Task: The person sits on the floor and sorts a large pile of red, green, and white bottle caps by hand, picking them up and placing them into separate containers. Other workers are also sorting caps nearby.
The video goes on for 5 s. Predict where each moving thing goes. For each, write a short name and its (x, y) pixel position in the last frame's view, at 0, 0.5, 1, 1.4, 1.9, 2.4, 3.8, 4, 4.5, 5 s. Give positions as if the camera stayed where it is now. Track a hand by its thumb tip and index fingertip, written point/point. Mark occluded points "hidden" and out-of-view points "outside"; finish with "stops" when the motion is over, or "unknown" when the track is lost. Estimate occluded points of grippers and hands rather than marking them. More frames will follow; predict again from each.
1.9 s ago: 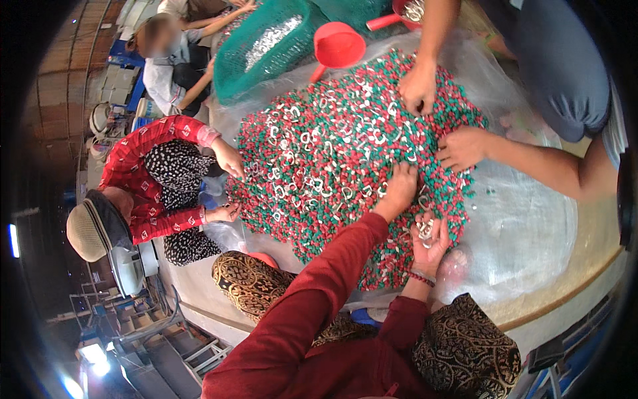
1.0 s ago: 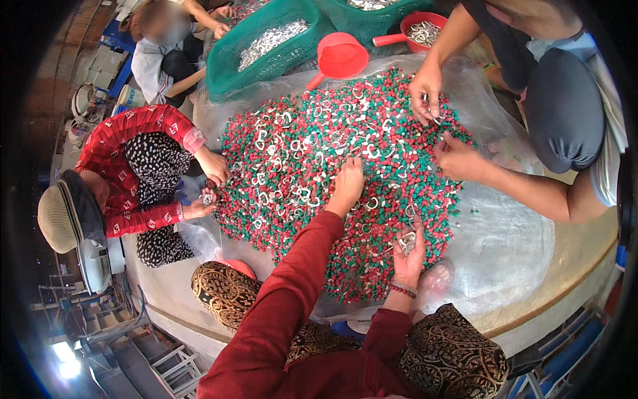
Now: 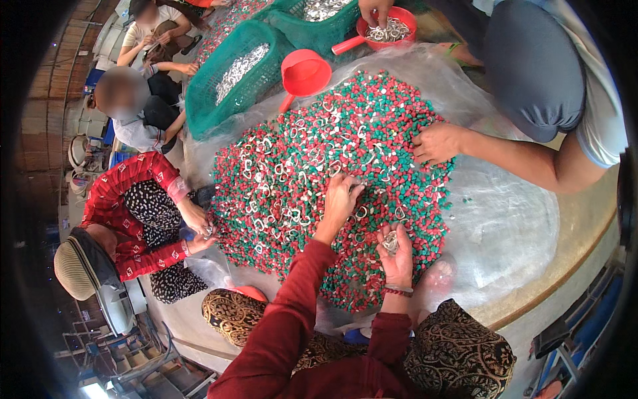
bunch of silver metal rings: (390, 241) (400, 238) (401, 241) (402, 238) (407, 238) (395, 232) hidden hidden hidden hidden
small shiny metal piece: hidden hidden hidden hidden hidden hidden hidden hidden (384, 157) (374, 166)
left hand: (364, 186)/(361, 180) (375, 164)/(369, 154) (346, 165)/(346, 161) (396, 218)/(395, 203) (334, 172)/(331, 165) (385, 226)/(389, 214) (294, 128)/(303, 122) (336, 158)/(340, 153) (381, 166)/(383, 158) (375, 172)/(375, 166)
right hand: (405, 225)/(395, 226) (411, 220)/(400, 223) (420, 221)/(410, 234) (420, 223)/(412, 222) (423, 221)/(413, 225) (419, 220)/(399, 214) (422, 218)/(428, 210) (426, 223)/(433, 218) (413, 220)/(428, 211) (412, 219)/(420, 207)

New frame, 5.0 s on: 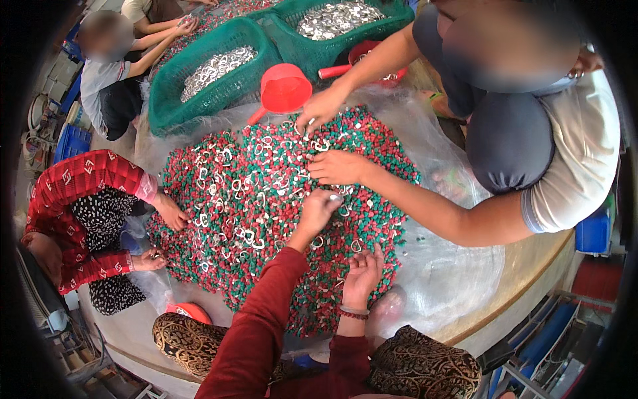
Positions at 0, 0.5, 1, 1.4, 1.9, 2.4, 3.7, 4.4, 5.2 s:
small shiny metal piece: (334, 199) (338, 262) (317, 74) hidden hidden hidden hidden hidden hidden
left hand: (335, 204)/(335, 199) (338, 266)/(339, 260) (291, 91)/(291, 81) (308, 168)/(304, 156) (324, 243)/(320, 225) (291, 227)/(286, 210) (245, 300)/(245, 291) (244, 358)/(256, 341) (233, 339)/(242, 315)
right hand: (369, 255)/(376, 243) (371, 256)/(363, 245) (360, 254)/(357, 246) (361, 254)/(360, 244) (373, 259)/(379, 248) (367, 259)/(379, 242) (325, 160)/(324, 109) (335, 58)/(331, 31) (335, 45)/(335, 23)

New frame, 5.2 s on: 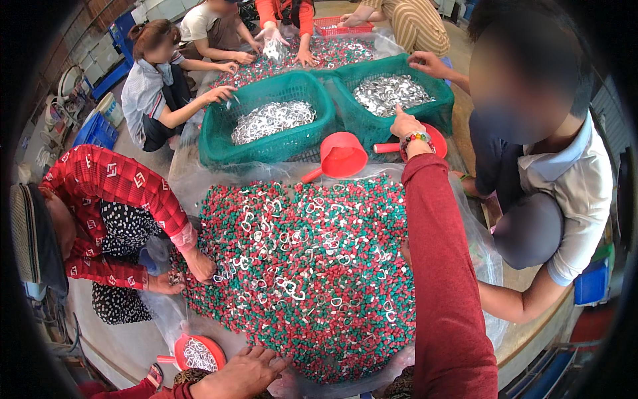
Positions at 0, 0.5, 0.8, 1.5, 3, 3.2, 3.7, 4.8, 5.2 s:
left hand: (279, 378)/(293, 357) (274, 378)/(289, 357) (269, 377)/(280, 358) (266, 378)/(278, 356) (263, 387)/(276, 366) (264, 384)/(277, 364) (264, 382)/(276, 361) (226, 347)/(228, 337) (350, 323)/(357, 312)
right hand: (398, 125)/(399, 103) (400, 126)/(406, 106) (404, 126)/(406, 108) (398, 128)/(401, 103) (377, 144)/(393, 122) (382, 137)/(396, 111) (392, 124)/(399, 103) (363, 308)/(362, 292) (409, 320)/(410, 309)

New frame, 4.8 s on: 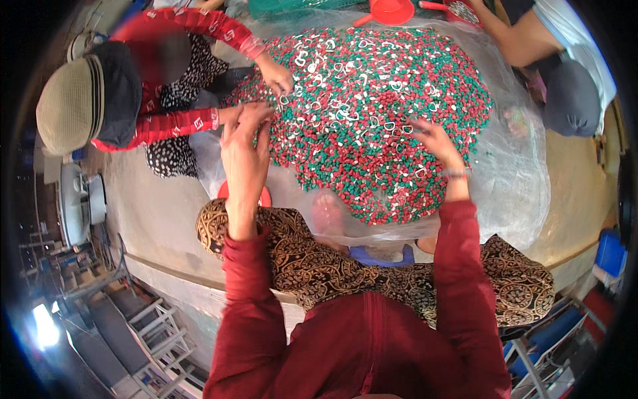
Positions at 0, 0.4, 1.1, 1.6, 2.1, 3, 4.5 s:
left hand: (270, 129)/(274, 113) (398, 158)/(404, 145) (365, 152)/(368, 146) (366, 182)/(366, 171) (363, 169)/(357, 165) (365, 187)/(362, 179) (373, 130)/(381, 125)
right hand: (412, 131)/(410, 118) (456, 165)/(457, 154) (417, 173)/(417, 166) (438, 176)/(436, 175) (391, 195)/(396, 196) (421, 160)/(417, 147) (399, 144)/(405, 134)

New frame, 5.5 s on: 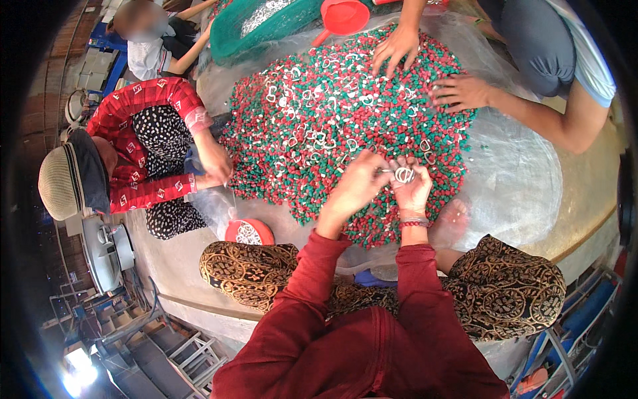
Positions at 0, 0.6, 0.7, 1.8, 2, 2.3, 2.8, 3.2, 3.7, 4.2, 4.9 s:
bunch of silver metal rings: (404, 176) (408, 184) (411, 183) (414, 176) (387, 177) (416, 171) (405, 177) (413, 176) (398, 181) (408, 178) (381, 168)
left hand: (388, 177)/(386, 166) (375, 143)/(370, 135) (377, 151)/(372, 138) (357, 141)/(350, 136) (381, 164)/(378, 152) (351, 158)/(348, 148) (349, 158)/(349, 155) (368, 175)/(362, 173) (344, 157)/(342, 149) (317, 154)/(313, 147) (326, 136)/(329, 134)
right hand: (418, 163)/(410, 158) (411, 167)/(405, 155) (416, 164)/(411, 154) (424, 158)/(405, 154) (414, 154)/(382, 155) (422, 154)/(411, 154) (410, 160)/(405, 167) (420, 162)/(411, 157) (403, 165)/(395, 158) (414, 160)/(407, 161) (376, 155)/(369, 152)

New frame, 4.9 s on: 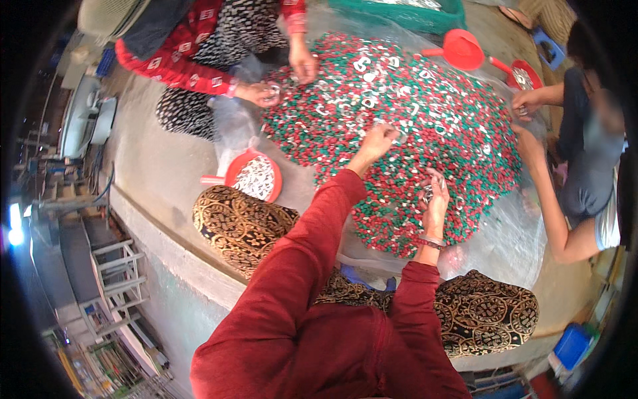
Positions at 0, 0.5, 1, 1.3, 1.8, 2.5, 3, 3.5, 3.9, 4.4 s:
bunch of silver metal rings: (431, 188) (378, 178) (282, 173) hidden hidden hidden hidden hidden hidden hidden
left hand: (397, 133)/(397, 132) (363, 163)/(381, 158) (266, 171)/(269, 162) (232, 177)/(233, 178) (355, 143)/(354, 136) (393, 153)/(394, 151) (402, 198)/(410, 193) (376, 178)/(373, 176) (381, 161)/(383, 153) (376, 162)/(380, 143)
right hand: (434, 176)/(428, 169) (380, 169)/(375, 167) (271, 169)/(266, 144) (378, 168)/(379, 149) (364, 189)/(363, 171) (430, 184)/(428, 171) (468, 213)/(472, 208) (408, 187)/(410, 180) (411, 193)/(414, 177) (393, 170)/(390, 156)

